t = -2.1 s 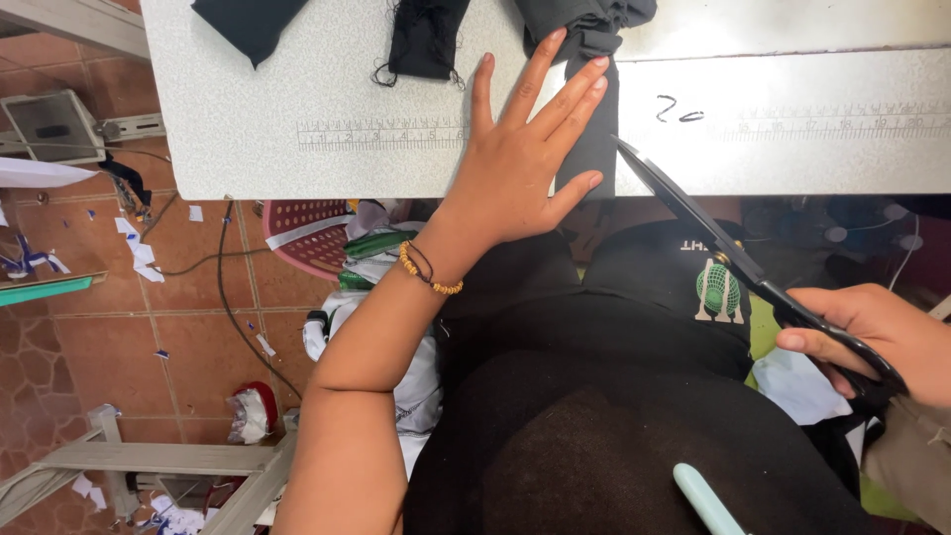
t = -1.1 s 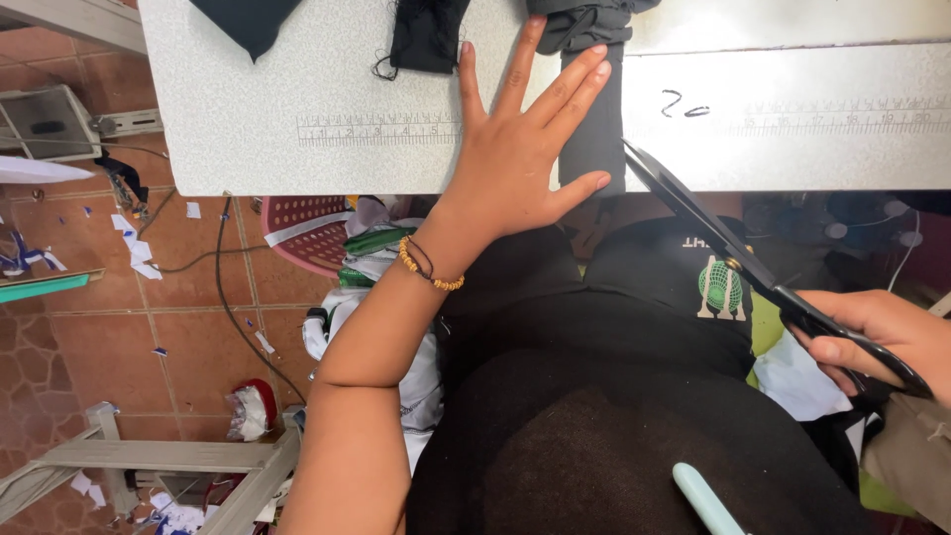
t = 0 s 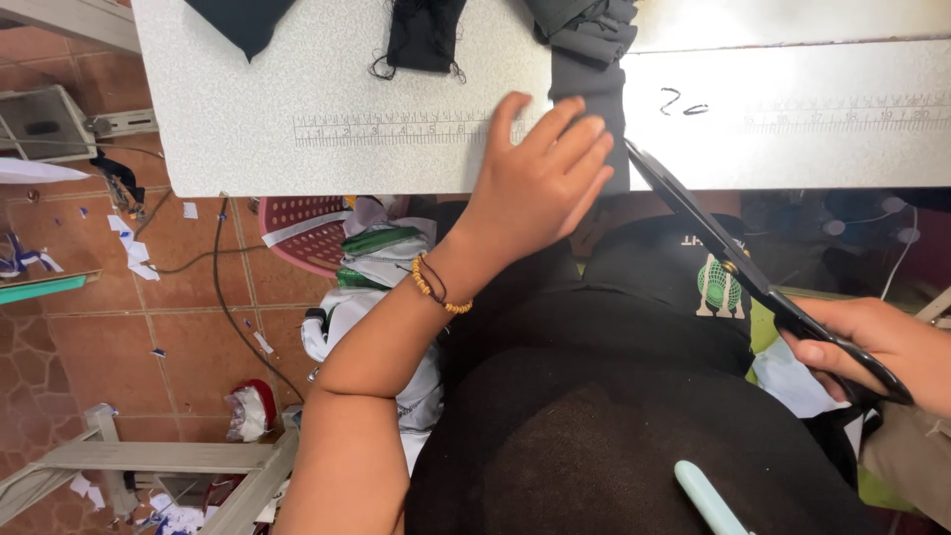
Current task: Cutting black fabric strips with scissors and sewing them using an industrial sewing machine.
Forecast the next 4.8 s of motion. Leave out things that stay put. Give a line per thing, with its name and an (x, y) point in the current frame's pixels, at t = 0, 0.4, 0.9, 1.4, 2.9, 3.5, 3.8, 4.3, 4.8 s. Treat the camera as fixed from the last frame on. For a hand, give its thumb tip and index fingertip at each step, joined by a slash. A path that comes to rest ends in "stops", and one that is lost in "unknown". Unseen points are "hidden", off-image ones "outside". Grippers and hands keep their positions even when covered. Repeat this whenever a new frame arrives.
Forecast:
large black tailor's scissors: (762, 287) (758, 289) (760, 294) (760, 291) (748, 294) (752, 299) (742, 299) (743, 305) (757, 327)
bunched black fabric strips: (588, 68) (590, 69) (592, 75) (589, 83) (593, 76) (587, 59) (586, 63) (558, 56) (556, 55)
left hand: (609, 165)/(597, 145) (616, 180)/(602, 111) (616, 184)/(601, 108) (612, 182)/(593, 154) (611, 175)/(597, 160) (613, 162)/(590, 90) (614, 160)/(588, 90) (609, 135)/(566, 96) (612, 140)/(571, 102)
right hand: (785, 346)/(813, 369) (777, 349)/(807, 369) (780, 353)/(812, 370) (774, 348)/(812, 371) (762, 352)/(796, 372) (774, 358)/(802, 379) (761, 360)/(795, 377) (763, 363)/(786, 388) (778, 379)/(808, 414)

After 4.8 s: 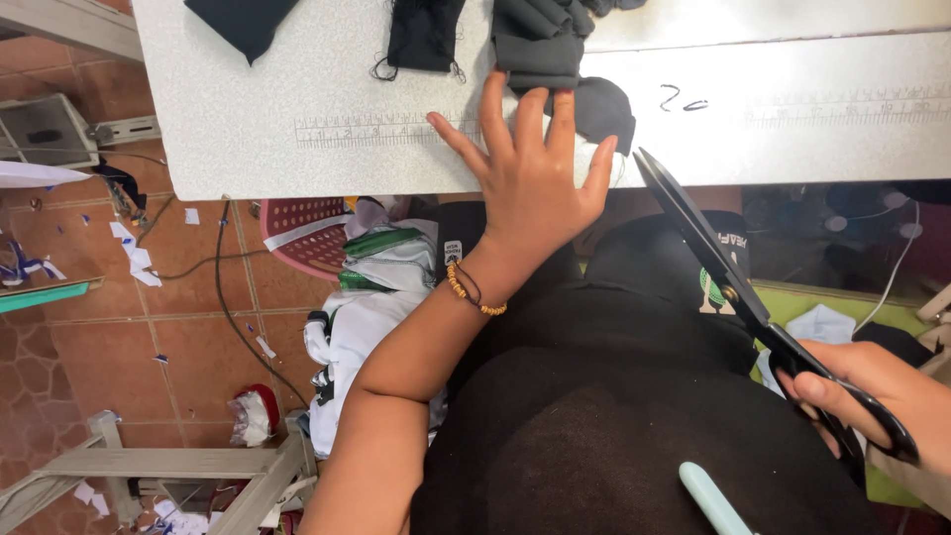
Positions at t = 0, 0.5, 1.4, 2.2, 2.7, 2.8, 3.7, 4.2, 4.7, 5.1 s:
large black tailor's scissors: (758, 320) (734, 302) outside (946, 13) stops
long black fabric strip: hidden hidden hidden (643, 254) (715, 274) (719, 278) (724, 344) (715, 336) (699, 323) (691, 323)
right hand: (781, 372)/(812, 407) (752, 356)/(786, 386) (869, 74)/(917, 37) (621, 310)/(743, 290) (758, 259)/(767, 224) (703, 267)/(758, 224) (733, 337)/(738, 289) (723, 291)/(717, 278) (704, 300)/(711, 289) (697, 297)/(713, 290)

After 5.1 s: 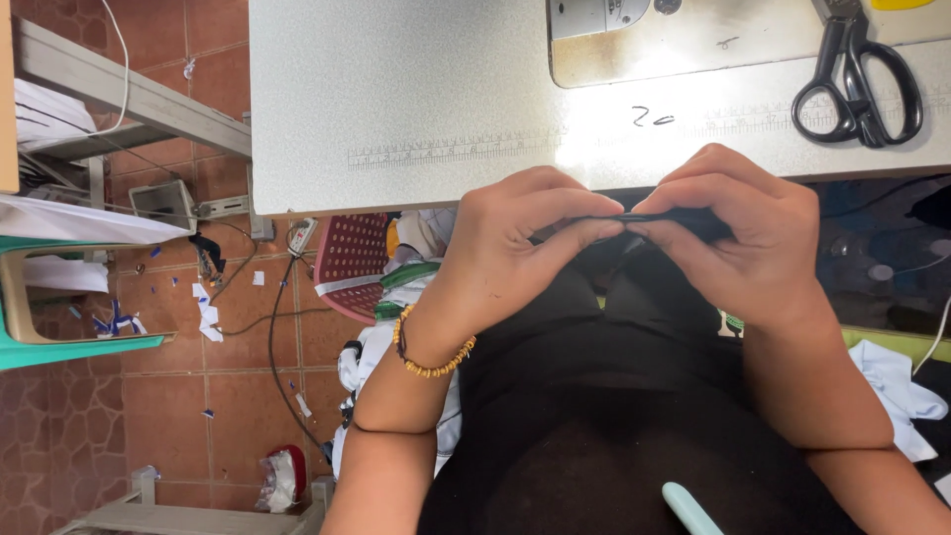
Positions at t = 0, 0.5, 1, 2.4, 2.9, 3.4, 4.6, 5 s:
long black fabric strip: (624, 227) (620, 219) (615, 220) (592, 212) (602, 173) (600, 111) (605, 200) (577, 50)
left hand: (612, 225)/(619, 213) (612, 217)/(609, 206) (597, 214)/(600, 221) (565, 194)/(557, 191) (583, 101)/(568, 65) (632, 152)/(630, 131) (586, 195)/(595, 200) (546, 63)/(557, 67)
right hand: (634, 216)/(646, 209) (635, 210)/(627, 202) (634, 211)/(632, 205) (607, 219)/(614, 216) (600, 148)/(601, 130) (622, 128)/(615, 102) (640, 188)/(634, 188) (587, 79)/(582, 64)

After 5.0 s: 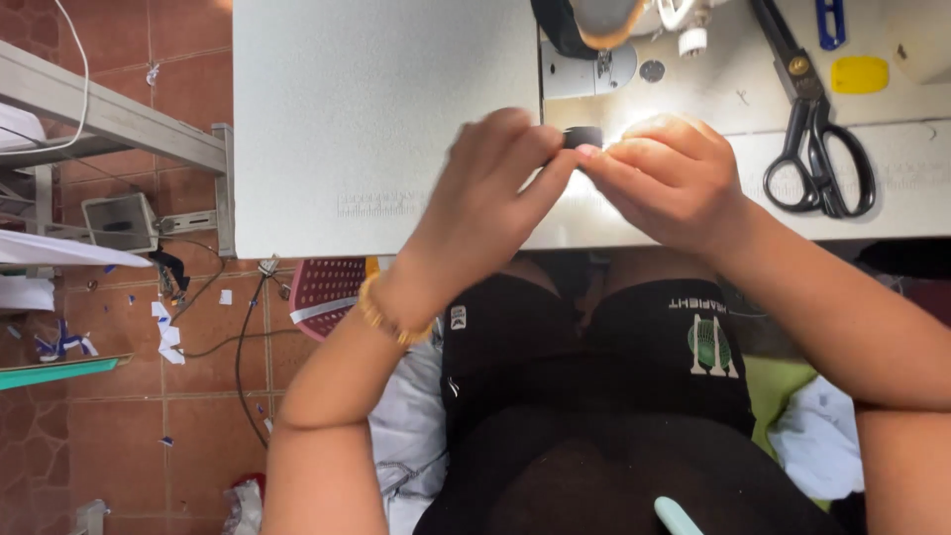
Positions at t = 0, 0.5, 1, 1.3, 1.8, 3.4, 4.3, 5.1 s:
long black fabric strip: (581, 141) (516, 160) (501, 188) (494, 174) (498, 177) (542, 201) (585, 198) (592, 184)
left hand: (553, 153)/(563, 158) (595, 173)/(580, 181) (584, 102)/(581, 99) (586, 72)/(584, 66) (584, 60)/(576, 71) (596, 91)/(586, 89) (579, 130)/(578, 140) (582, 107)/(594, 114)
right hand: (589, 164)/(584, 152) (636, 163)/(636, 158) (648, 118)/(656, 116) (612, 119)/(625, 105) (602, 119)/(617, 110) (603, 245)/(612, 191) (603, 235)/(568, 251) (624, 261)/(626, 288)

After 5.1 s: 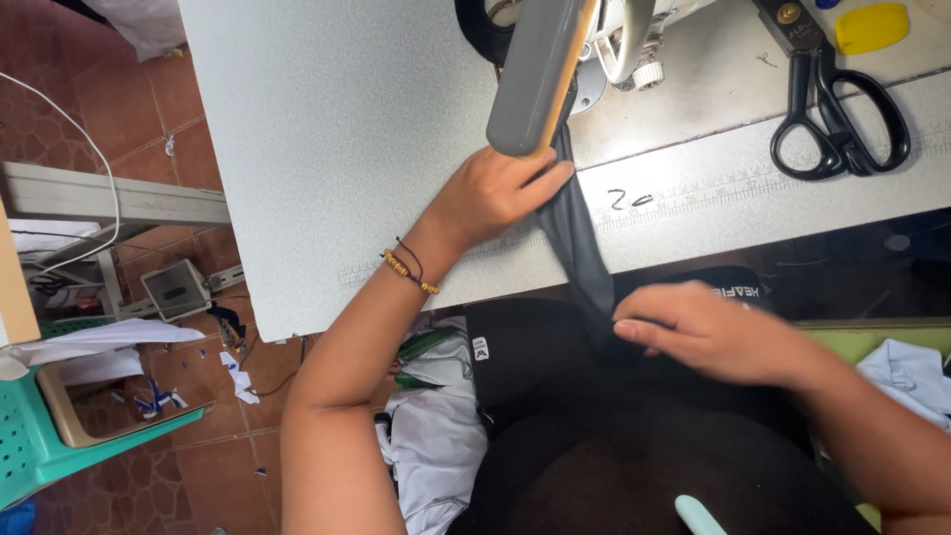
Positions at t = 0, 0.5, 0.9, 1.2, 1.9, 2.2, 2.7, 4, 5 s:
long black fabric strip: (574, 238) (566, 216) (565, 218) (578, 222) (586, 227) (582, 224) stops
left hand: (548, 161)/(560, 169) (559, 170)/(580, 162) (572, 173)/(552, 127) (571, 159)/(551, 143) (576, 185)/(561, 163) (585, 173)/(568, 169) (576, 178)/(567, 125) (576, 171)/(564, 125) (579, 166)/(561, 164)
right hand: (620, 312)/(631, 332) (569, 142)/(564, 138) (573, 161)/(586, 166) (580, 173)/(612, 176) (623, 99)/(637, 116) (595, 128)/(605, 143) (582, 165)/(620, 167) (580, 153)/(610, 162) (616, 108)/(621, 131)

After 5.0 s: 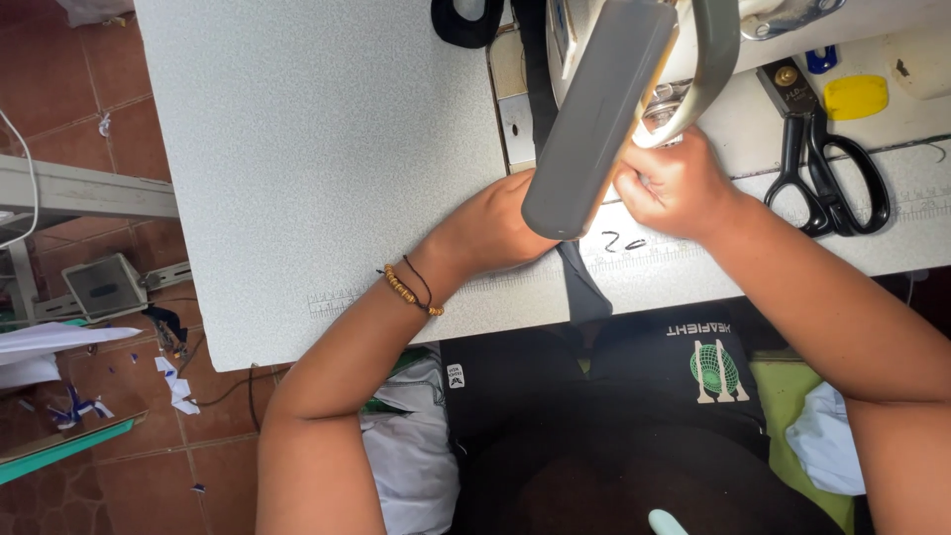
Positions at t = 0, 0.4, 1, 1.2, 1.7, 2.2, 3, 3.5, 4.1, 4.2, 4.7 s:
long black fabric strip: (576, 265) (583, 268) (577, 261) (578, 266) (579, 264) (596, 273) (581, 269) stops
left hand: (583, 214)/(564, 210) (591, 221)/(573, 223) (583, 232)/(558, 184) (584, 243)/(568, 191) (577, 202)/(571, 206) (576, 201)/(598, 204) (579, 226)/(576, 223) (580, 229)/(561, 175) (588, 222)/(582, 223) (588, 218)/(581, 223) (593, 226)/(577, 222)
right hand: (618, 153)/(621, 176) (607, 172)/(626, 195) (584, 222)/(616, 220) (592, 209)/(614, 208) (588, 227)/(608, 207) (604, 286)/(602, 273) (593, 207)/(586, 194) (596, 229)/(621, 229) (614, 185)/(622, 193) (625, 180)/(633, 196) (612, 178)/(620, 191)

